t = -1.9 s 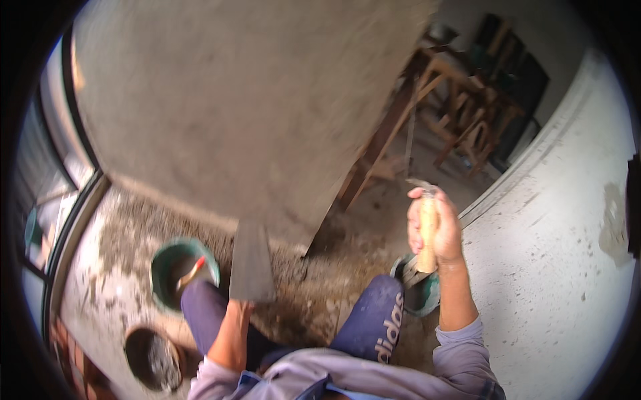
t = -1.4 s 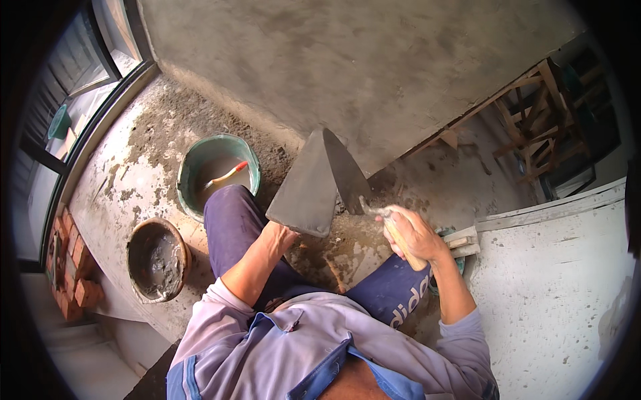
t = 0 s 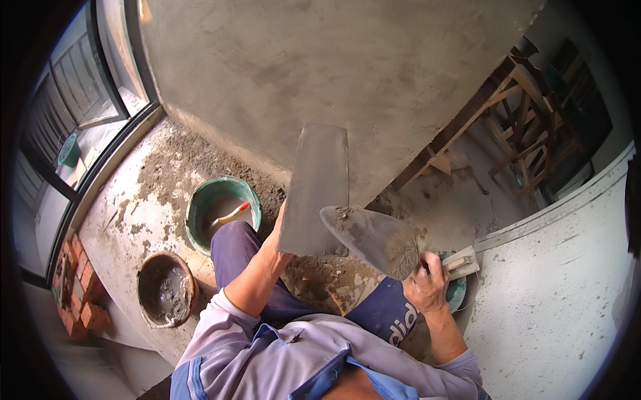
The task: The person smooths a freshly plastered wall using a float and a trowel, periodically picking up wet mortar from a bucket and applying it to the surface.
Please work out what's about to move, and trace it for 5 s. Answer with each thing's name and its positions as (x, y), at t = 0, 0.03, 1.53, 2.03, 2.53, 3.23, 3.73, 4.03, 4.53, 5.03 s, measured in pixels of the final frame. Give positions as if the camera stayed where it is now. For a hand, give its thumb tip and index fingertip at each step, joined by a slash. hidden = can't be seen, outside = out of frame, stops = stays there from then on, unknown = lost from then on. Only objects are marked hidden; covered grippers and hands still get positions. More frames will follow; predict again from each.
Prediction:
pointed trowel with wooden handle: (386, 246) (388, 241) (506, 129) (566, 83) (566, 71) (526, 79) (575, 58) (540, 86) (529, 91) (562, 75)
dark rectangular plastering float: (317, 190) (320, 191) (338, 205) (332, 216) (332, 216) (326, 215) (327, 214) (326, 215) (325, 210) outside
left hand: (308, 188)/(322, 181) (308, 188)/(322, 182) (334, 202)/(330, 181) (329, 208)/(326, 192) (329, 208)/(327, 192) (322, 205)/(321, 191) (323, 205)/(322, 191) (323, 205)/(321, 192) (321, 200)/(320, 184) unknown
right hand: (406, 265)/(414, 260) (409, 262)/(417, 258) (493, 192)/(511, 176) (574, 129)/(569, 121) (582, 118)/(580, 111) (548, 97)/(516, 85) (589, 104)/(584, 98) (558, 131)/(559, 117) (556, 136)/(554, 122) (578, 92)/(553, 75)

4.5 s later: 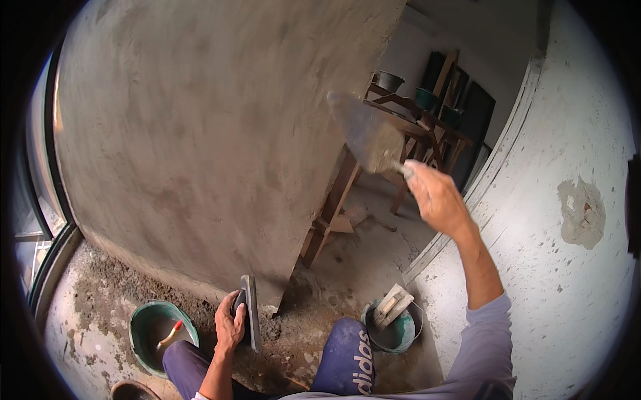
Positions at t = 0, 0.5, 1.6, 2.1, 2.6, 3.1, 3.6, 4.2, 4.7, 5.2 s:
pointed trowel with wooden handle: (381, 148) (407, 118) (372, 161) (357, 175) (375, 123) (421, 84) (412, 93) (412, 104) (395, 182) (353, 180)
dark rectangular plastering float: (247, 312) (342, 43) (273, 340) (261, 329) (266, 336) (269, 337) (270, 339) (272, 336) (270, 340) (273, 342)
left hand: (240, 305)/(235, 290) (340, 31)/(346, 2) (270, 336)/(266, 320) (255, 328)/(249, 313) (260, 333)/(255, 318) (264, 334)/(259, 319) (264, 336)/(260, 320) (267, 335)/(261, 318) (266, 338)/(260, 323) (268, 341)/(262, 325)
right hand: (416, 174)/(412, 161) (427, 124)/(399, 123) (402, 181)/(404, 163) (401, 192)/(392, 181) (395, 130)/(364, 134) (441, 117)/(438, 112) (431, 126)/(431, 118) (433, 109)/(402, 113) (404, 193)/(392, 196) (371, 209)/(380, 204)

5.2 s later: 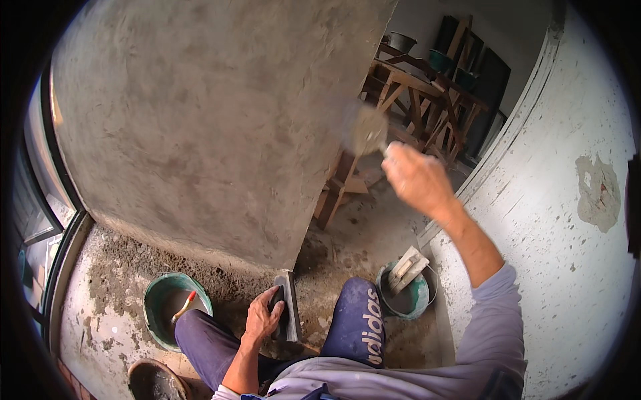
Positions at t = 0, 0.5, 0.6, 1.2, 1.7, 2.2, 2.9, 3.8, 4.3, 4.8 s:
pointed trowel with wooden handle: (369, 132) (381, 112) (362, 150) (315, 280) (314, 293) (308, 280) (160, 310) (165, 393) (170, 394) (154, 385)
dark rectangular plastering float: (287, 306) (286, 308) (286, 308) (248, 289) (234, 289) (255, 294) (280, 276) (247, 238) (252, 241) (268, 256)
left hand: (283, 305)/(277, 288) (281, 305)/(276, 289) (281, 304)/(275, 288) (241, 294)/(247, 282) (226, 291)/(232, 281) (247, 296)/(252, 287) (266, 271)/(268, 268) (260, 256)/(262, 249) (255, 258)/(257, 250) (261, 265)/(257, 257)
right hand: (388, 163)/(398, 158) (403, 114)/(374, 126) (380, 150)/(356, 165) (339, 294)/(329, 293) (336, 306)/(333, 305) (335, 294)/(341, 285) (189, 293)/(176, 291) (162, 381)/(162, 380) (170, 381)/(167, 383) (171, 379)/(158, 375)

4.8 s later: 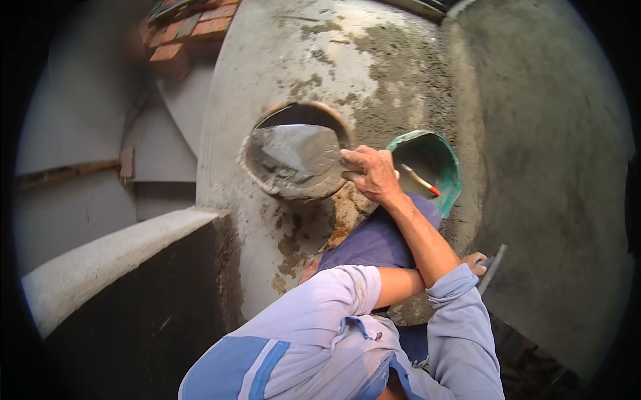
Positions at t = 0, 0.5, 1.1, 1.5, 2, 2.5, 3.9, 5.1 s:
pointed trowel with wooden handle: (316, 150) (561, 248) (501, 349) (519, 347) (545, 371) (537, 355) (552, 354) (525, 330)
dark rectangular plastering float: (491, 269) (455, 272) (453, 252) (455, 255) (454, 259) (456, 260) stops
left hand: (485, 266)/(484, 253) (469, 253)/(472, 249) (459, 239)/(460, 238) (460, 245)/(460, 242) (460, 249)/(461, 246) (461, 249)/(462, 246) (465, 249)/(466, 250) (466, 248)/(469, 249)
right hand: (339, 177)/(337, 156) (533, 297)/(551, 287) (479, 367)/(485, 365) (495, 367)/(498, 358) (519, 387)/(521, 377) (514, 376)/(516, 372) (531, 380)/(533, 375) (512, 356)/(507, 347)

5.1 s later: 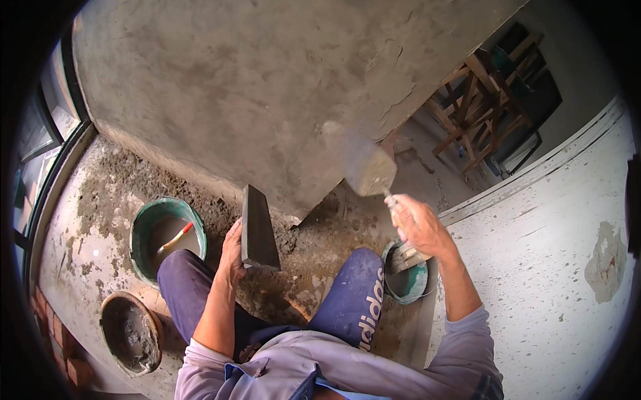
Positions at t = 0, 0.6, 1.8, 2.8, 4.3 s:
pointed trowel with wooden handle: (373, 172) (368, 195) (422, 158) (463, 96) (553, 45)
right hand: (398, 205)/(389, 203) (392, 223)/(387, 222) (432, 204)/(434, 189) (484, 147)/(484, 137) (572, 82)/(549, 80)

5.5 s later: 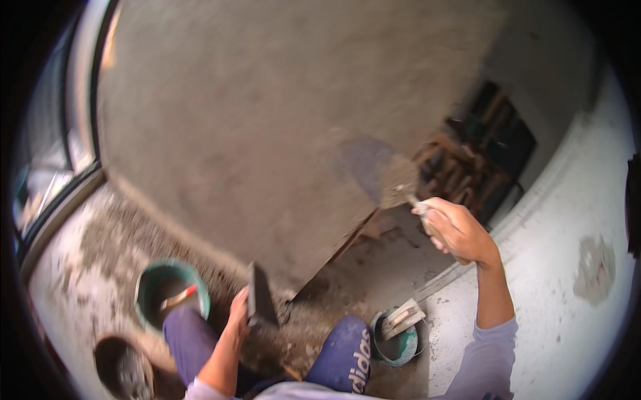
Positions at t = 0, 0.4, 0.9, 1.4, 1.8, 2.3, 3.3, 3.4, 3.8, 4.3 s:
pointed trowel with wooden handle: (396, 184) (160, 299) (139, 362) (144, 361) (120, 335) (440, 192) (520, 116) (520, 113) (521, 107) (518, 112)
dark rectangular plastering float: (261, 297) (281, 300) (285, 263) (294, 263) (287, 284) (275, 304) stops
left hand: (253, 291)/(263, 289) (269, 287)/(277, 285) (290, 280)/(291, 279) (285, 271)/(287, 270) (281, 287)/(282, 284) (266, 293)/(274, 294) (263, 297)/(269, 299) (263, 297)/(270, 298) stops
right hand: (426, 218)/(420, 223) (206, 302)/(187, 292) (145, 349)/(141, 348) (158, 351)/(146, 351) (154, 340)/(139, 325) (428, 213)/(427, 191) (536, 145)/(517, 142) (535, 140)/(517, 139) (538, 135)/(519, 136) (536, 140)/(518, 143)

